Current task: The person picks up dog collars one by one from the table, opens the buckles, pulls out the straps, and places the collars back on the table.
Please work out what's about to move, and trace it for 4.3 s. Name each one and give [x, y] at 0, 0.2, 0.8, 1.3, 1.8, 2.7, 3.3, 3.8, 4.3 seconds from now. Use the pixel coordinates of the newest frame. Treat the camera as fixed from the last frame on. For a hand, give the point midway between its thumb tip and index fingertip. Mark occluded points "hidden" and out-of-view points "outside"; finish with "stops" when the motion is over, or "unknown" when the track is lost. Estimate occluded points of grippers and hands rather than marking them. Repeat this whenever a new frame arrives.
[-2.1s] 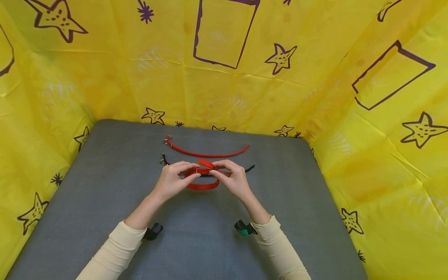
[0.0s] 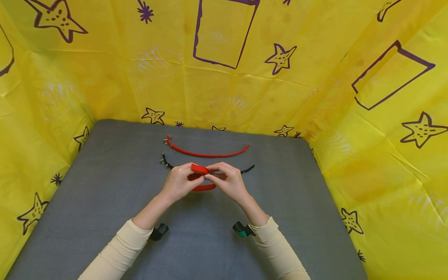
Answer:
left hand: [201, 176] [200, 176] [199, 175] [197, 174] [193, 172] [191, 169] [194, 171] [196, 175] [191, 173]
right hand: [203, 176] [203, 175] [205, 176] [205, 178] [207, 176] [208, 174] [206, 176] [207, 177] [212, 176]

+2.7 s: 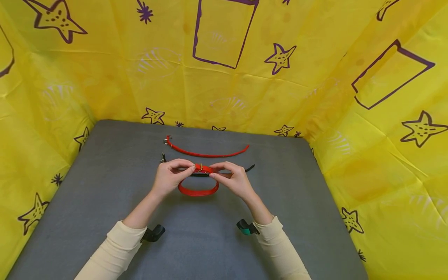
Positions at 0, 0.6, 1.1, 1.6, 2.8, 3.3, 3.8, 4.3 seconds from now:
left hand: [191, 169] [194, 171] [196, 175] [191, 173] [161, 169] [155, 175] [154, 182] [153, 187]
right hand: [208, 174] [206, 176] [207, 176] [212, 175] [238, 175] [243, 181] [246, 186] [246, 188]

